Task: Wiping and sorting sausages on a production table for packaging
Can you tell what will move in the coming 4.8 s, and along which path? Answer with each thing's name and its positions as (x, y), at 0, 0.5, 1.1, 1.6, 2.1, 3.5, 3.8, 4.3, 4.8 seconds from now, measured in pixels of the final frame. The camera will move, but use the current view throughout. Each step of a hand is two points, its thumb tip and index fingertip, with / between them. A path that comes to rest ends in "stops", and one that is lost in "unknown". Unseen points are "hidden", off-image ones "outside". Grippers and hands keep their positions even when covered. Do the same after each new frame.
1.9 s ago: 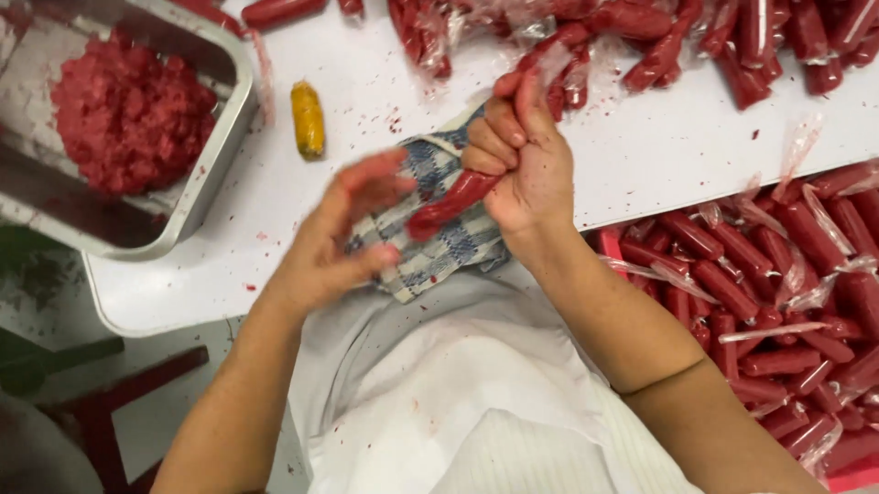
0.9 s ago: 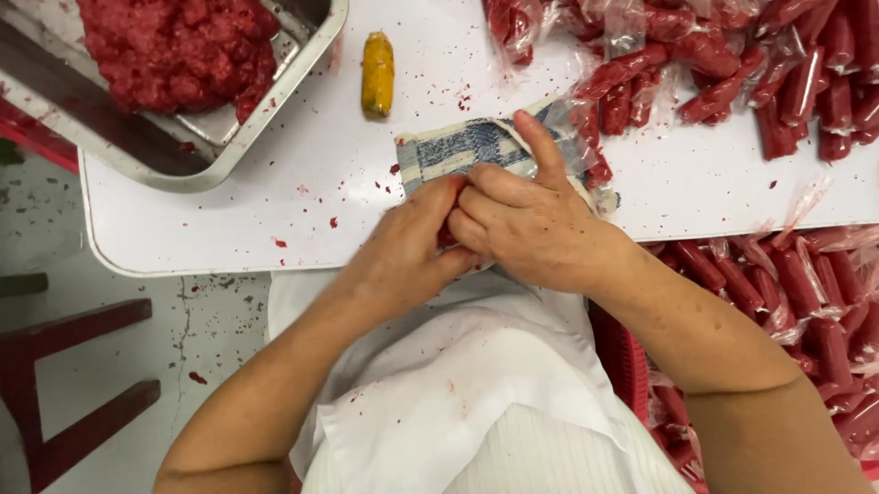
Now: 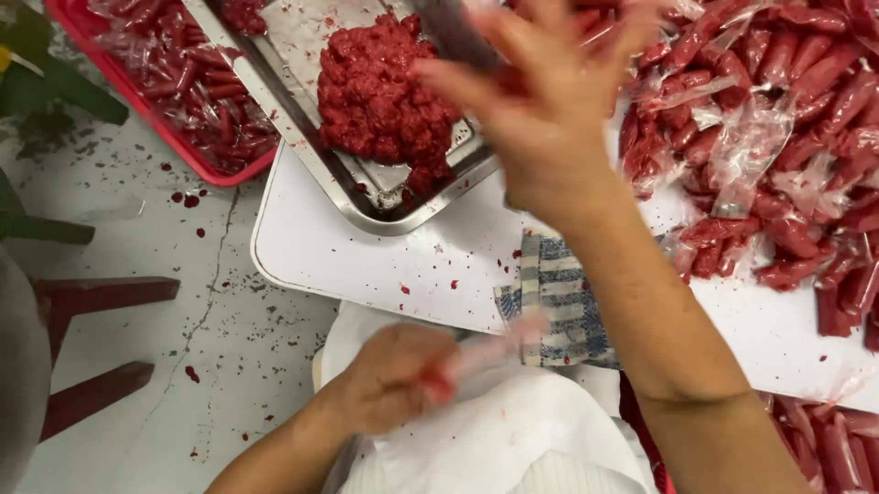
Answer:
red sausage in plastic casing: (429, 380) (599, 256) (706, 340) (580, 312) (596, 327) (623, 295) (640, 338) hidden hidden
left hand: (443, 388)/(440, 393) (568, 324)/(575, 263) (637, 349)/(632, 349) (526, 374)/(530, 388) (616, 336)/(621, 347) (626, 303)/(634, 286) (653, 306)/(655, 315) (729, 185)/(726, 154) (669, 197)/(696, 166)
right hand: (507, 107)/(496, 85) (567, 299)/(538, 314) (662, 331)/(639, 328) (561, 364)/(551, 354) (641, 334)/(641, 335) (604, 296)/(629, 277) (632, 335)/(589, 302) outside (694, 300)/(677, 280)

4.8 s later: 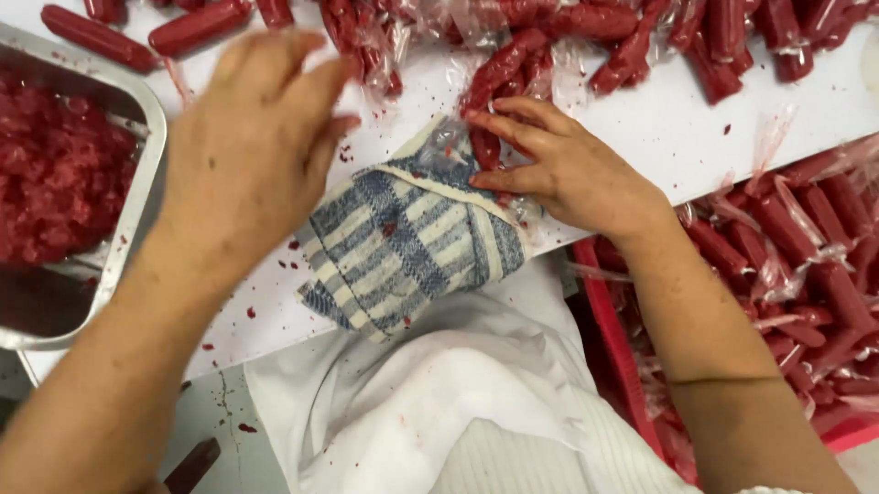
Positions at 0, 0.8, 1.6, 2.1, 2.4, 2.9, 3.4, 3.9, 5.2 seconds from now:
red sausage in plastic casing: (488, 154) (404, 239) (355, 312) (322, 334) (185, 474) (205, 404) (273, 317) (378, 298) (343, 210)
left hand: (347, 115)/(337, 63) (427, 249)/(407, 187) (394, 336)/(377, 289) (289, 383)/(314, 348) (177, 489)/(212, 475) (200, 364)/(217, 374) (206, 292)/(214, 320) (101, 431)/(174, 369) (379, 272)/(393, 287)
right hand: (512, 178)/(473, 173) (438, 185)/(430, 196) (359, 300)/(370, 304) (323, 311)/(345, 279) (205, 327)/(183, 324) (116, 373)/(131, 375) (274, 301)/(307, 320) (364, 285)/(380, 303) (379, 271)/(377, 269)

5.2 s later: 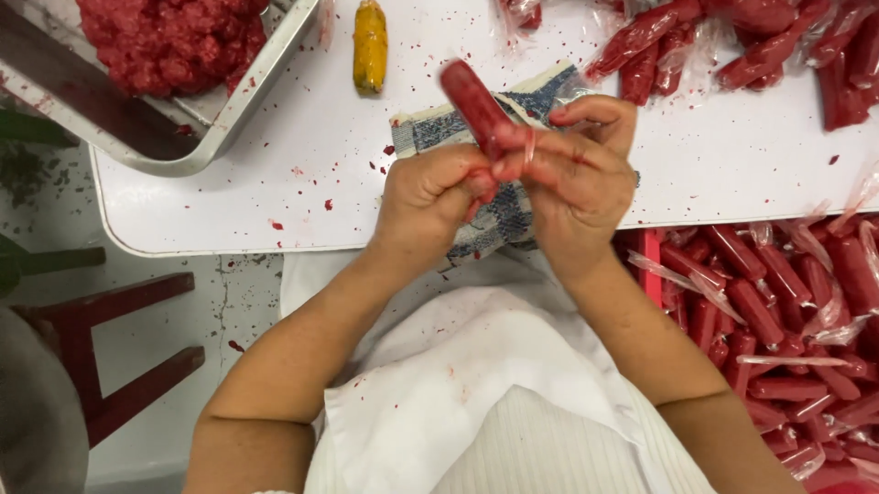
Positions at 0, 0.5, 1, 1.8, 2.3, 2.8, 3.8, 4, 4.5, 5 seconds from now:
yellow pricking tool: (369, 47) (369, 47) (475, 153) (477, 114) (475, 142) (352, 11) stops
red sausage in plastic casing: (475, 107) (518, 147) (549, 135) (549, 134) (549, 130) (517, 134) (488, 184) (503, 189) outside hidden
left hand: (492, 177)/(498, 198) (452, 130)/(442, 70) (439, 158)/(476, 138) (475, 121)/(492, 99) (464, 135)/(479, 120) (528, 206)/(506, 138) (492, 178)/(510, 179) (501, 137)/(495, 148) outside unknown
right hand: (508, 167)/(499, 169) (545, 155)/(541, 166) (589, 129)/(593, 128) (590, 133)/(594, 131) (583, 126)/(587, 127) (527, 161)/(498, 166) (476, 200)/(456, 126) (463, 184)/(449, 155) (590, 43)/outside (723, 44)/outside

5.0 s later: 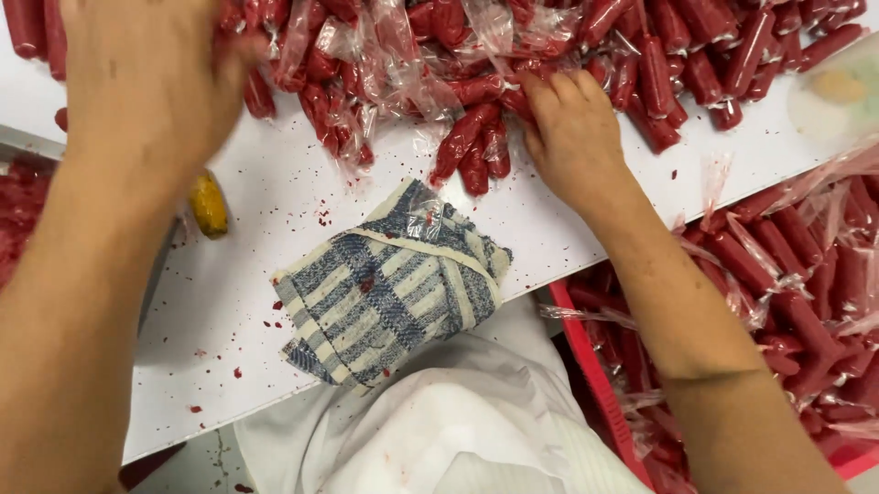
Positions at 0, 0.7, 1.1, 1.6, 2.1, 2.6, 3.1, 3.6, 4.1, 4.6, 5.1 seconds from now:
red sausage in plastic casing: (529, 100) (381, 315) (340, 338) (327, 354) (303, 389) outside (169, 410) (305, 378) (355, 316) (347, 444) (295, 309)
right hand: (528, 124)/(527, 81) (442, 215)/(405, 197) (362, 266)/(342, 237) (350, 312)/(364, 325) (333, 325)/(358, 306) (148, 299)/(119, 283) (157, 404)/(218, 411) (339, 359)/(340, 369) (337, 383)/(338, 375) (375, 407)/(374, 408) (348, 335)/(343, 336)

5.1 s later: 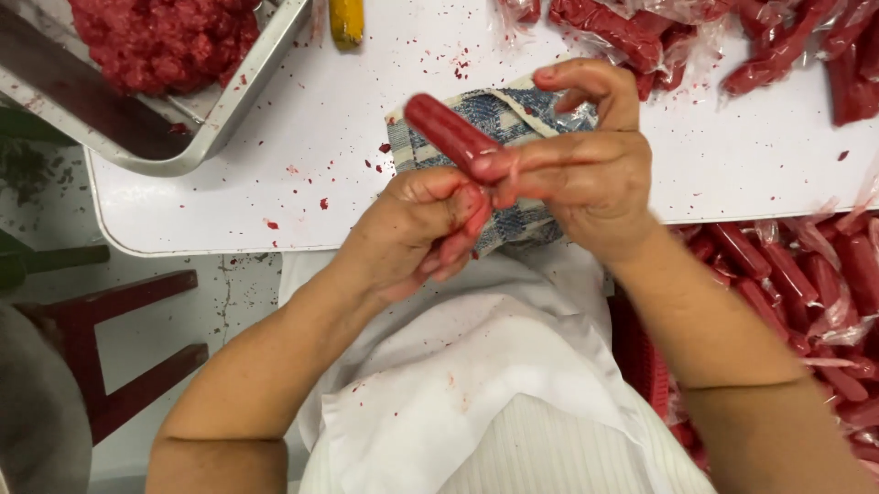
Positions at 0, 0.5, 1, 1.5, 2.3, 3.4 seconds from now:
red sausage in plastic casing: (453, 136) (490, 182) (487, 163) (486, 199) hidden hidden
red sausage in plastic casing: (607, 27) (607, 27) (607, 27) (607, 27) (607, 27) (447, 181)
left hand: (482, 193)/(475, 218) (507, 235)/(471, 179) (463, 175)/(440, 122) (387, 30)/(384, 40) outside (429, 186)/(411, 178)
right hand: (509, 180)/(496, 182) (493, 188)/(476, 197) (460, 167)/(508, 126) (465, 157)/(453, 168) (554, 158)/(539, 136) (521, 164)/(491, 155)

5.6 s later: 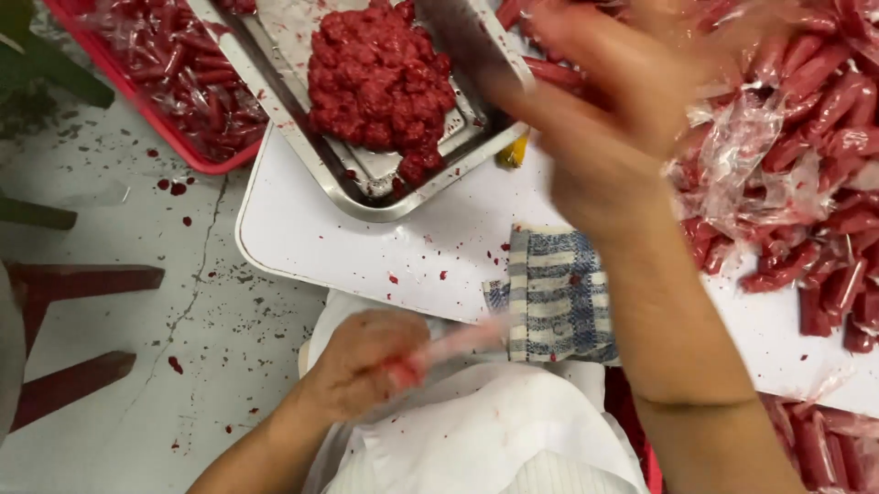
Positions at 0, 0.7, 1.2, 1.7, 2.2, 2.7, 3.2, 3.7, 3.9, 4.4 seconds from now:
yellow pricking tool: (512, 151) (512, 151) (512, 151) (512, 151) (512, 151) (512, 151) (512, 151) (553, 148) (594, 256) (591, 272)
red sausage in plastic casing: (396, 370) (566, 305) (590, 319) (559, 304) (544, 337) (582, 257) (621, 278) (613, 268) stops
left hand: (408, 368)/(419, 374) (638, 297)/(626, 321) (512, 306)/(522, 266) (521, 364)/(516, 380) (591, 310)/(597, 327) (581, 304)/(584, 327) (579, 219)/(595, 180) (524, 172)/(554, 149) (580, 257)/(595, 243) (580, 275)/(596, 262)
right hand: (588, 81)/(538, 78) (591, 314)/(563, 328) (574, 309)/(575, 313) (569, 364)/(550, 354) (616, 319)/(614, 316) (631, 310)/(611, 310) (662, 298)/(660, 300) (662, 279)/(669, 273) (660, 277)/(667, 269) (660, 273)/(666, 262)

